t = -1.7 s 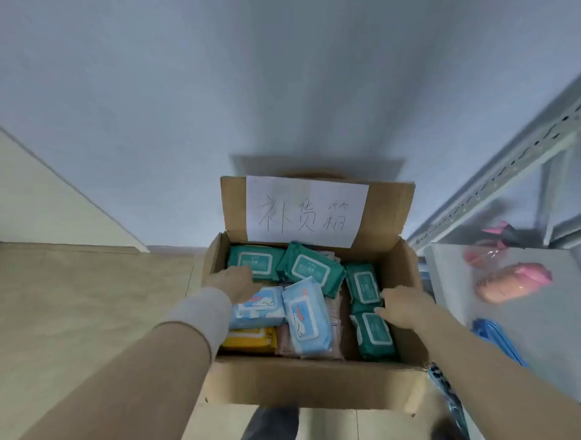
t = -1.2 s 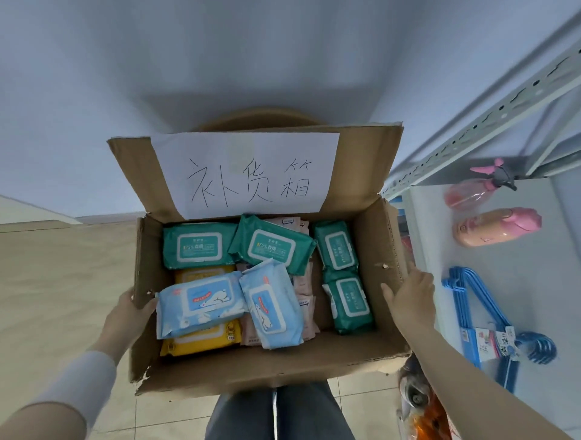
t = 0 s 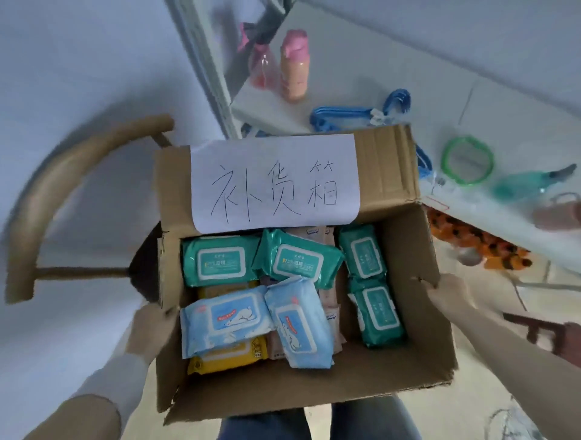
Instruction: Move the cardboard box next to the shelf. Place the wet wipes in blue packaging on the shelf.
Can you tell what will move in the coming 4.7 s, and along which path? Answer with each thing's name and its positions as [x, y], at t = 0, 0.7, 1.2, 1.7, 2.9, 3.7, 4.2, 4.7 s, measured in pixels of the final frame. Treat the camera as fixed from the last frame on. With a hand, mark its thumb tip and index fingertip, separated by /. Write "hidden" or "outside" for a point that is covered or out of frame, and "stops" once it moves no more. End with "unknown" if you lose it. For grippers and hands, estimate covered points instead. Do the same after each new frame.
cardboard box with paper label: [295, 295] outside outside outside outside outside stops
blue wet wipes pack: [227, 318] [227, 318] [227, 318] [227, 318] [227, 318] outside outside outside
blue wet wipes pack: [299, 322] [299, 322] [299, 322] [299, 322] [299, 322] outside outside outside
left hand: [175, 305]/[171, 319] [491, 240]/[472, 237] outside outside outside outside outside outside
right hand: [423, 280]/[431, 293] outside outside outside outside outside outside outside

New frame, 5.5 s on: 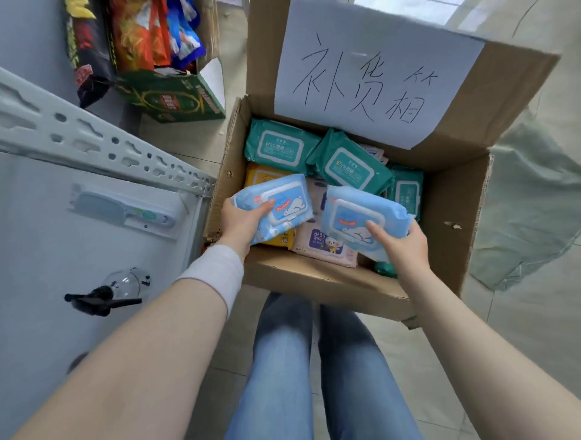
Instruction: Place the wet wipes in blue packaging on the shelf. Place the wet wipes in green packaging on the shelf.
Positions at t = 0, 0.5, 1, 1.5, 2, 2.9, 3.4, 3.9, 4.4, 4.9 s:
blue wet wipes pack: [365, 221] outside hidden hidden hidden hidden hidden hidden hidden hidden
green wet wipes pack: [280, 147] [280, 147] [280, 147] [280, 147] [280, 147] [280, 147] [280, 147] [280, 147] [282, 149] [290, 156]
green wet wipes pack: [350, 165] [350, 165] [350, 165] [350, 165] [350, 165] [350, 165] [350, 165] [350, 165] [350, 169] [363, 173]
right hand: [367, 220]/[384, 213] outside/[458, 373] unknown

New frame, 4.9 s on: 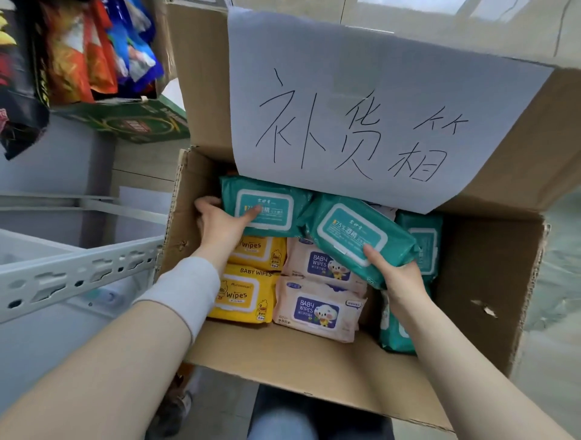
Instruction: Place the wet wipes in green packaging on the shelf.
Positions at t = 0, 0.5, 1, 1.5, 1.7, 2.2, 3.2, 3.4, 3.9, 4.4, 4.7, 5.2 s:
green wet wipes pack: [265, 208] [246, 251] hidden hidden hidden hidden hidden hidden hidden hidden hidden hidden
green wet wipes pack: [360, 236] [396, 316] hidden hidden hidden hidden hidden hidden hidden hidden hidden hidden
left hand: [260, 205]/[219, 199] [237, 249]/[205, 242] unknown
right hand: [362, 249]/[374, 236] [399, 325]/[404, 306] unknown

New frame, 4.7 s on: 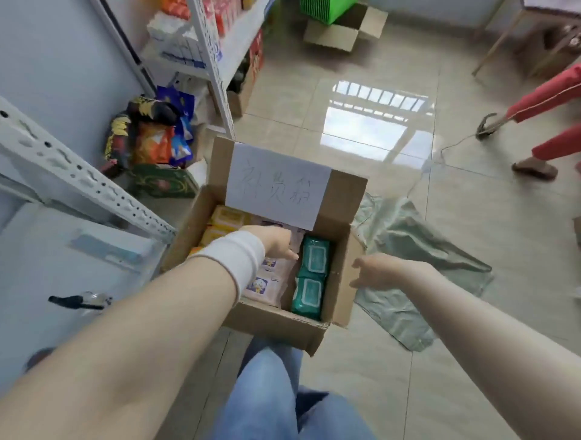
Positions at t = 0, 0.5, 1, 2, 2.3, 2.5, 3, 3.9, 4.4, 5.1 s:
green wet wipes pack: [309, 296] [309, 296] [308, 289] [305, 294] [303, 295] [301, 294] [281, 302] hidden hidden outside
green wet wipes pack: [315, 257] [315, 257] [315, 255] [318, 264] [317, 266] [317, 267] [310, 255] outside outside outside
left hand: [297, 256]/[284, 242] [315, 275]/[301, 274] [316, 293]/[295, 295] [303, 289]/[287, 296] [303, 287]/[287, 298] [304, 286]/[287, 294] [276, 298]/[257, 305] unknown
right hand: [349, 284]/[355, 268] [348, 256]/[349, 246] [322, 257]/[319, 243] [318, 265]/[315, 242] [317, 265]/[319, 249] [316, 267]/[316, 251] [311, 259]/[308, 243] outside outside outside

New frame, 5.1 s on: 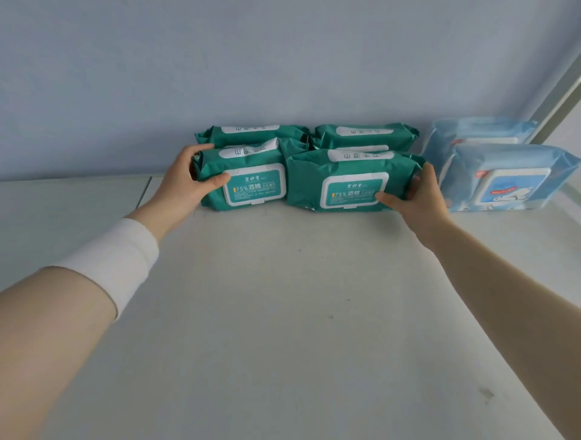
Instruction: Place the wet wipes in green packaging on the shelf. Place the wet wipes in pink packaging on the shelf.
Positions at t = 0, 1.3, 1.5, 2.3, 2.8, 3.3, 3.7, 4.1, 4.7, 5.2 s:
pink baby wipes pack: outside outside outside outside outside outside outside outside [72, 254] [89, 183]
pink baby wipes pack: outside outside outside outside outside outside outside outside [210, 393] [148, 186]
left hand: [229, 176]/[214, 146] outside outside outside outside outside outside outside outside outside

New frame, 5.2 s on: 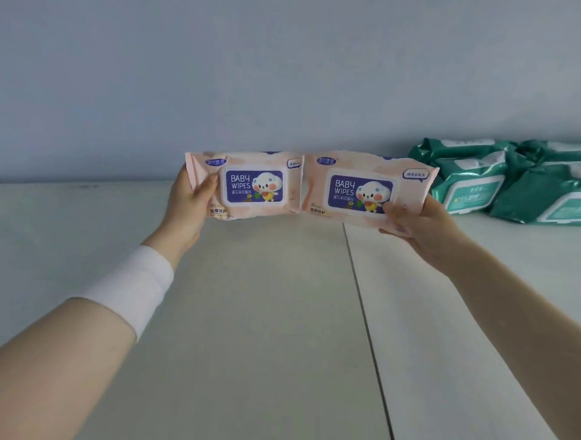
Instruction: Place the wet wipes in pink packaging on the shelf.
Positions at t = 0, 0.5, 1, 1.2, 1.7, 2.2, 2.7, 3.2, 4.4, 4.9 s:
pink baby wipes pack: [247, 185] [258, 166] [262, 162] [267, 159] stops
pink baby wipes pack: [366, 191] [348, 171] [344, 168] [347, 175] stops
left hand: [215, 172]/[216, 159] [245, 169]/[229, 148] [251, 181]/[210, 138] [289, 206]/[288, 176] outside outside outside outside outside unknown
right hand: [382, 207]/[383, 186] [368, 175]/[383, 165] [351, 181]/[386, 161] [363, 207]/[380, 186] outside unknown

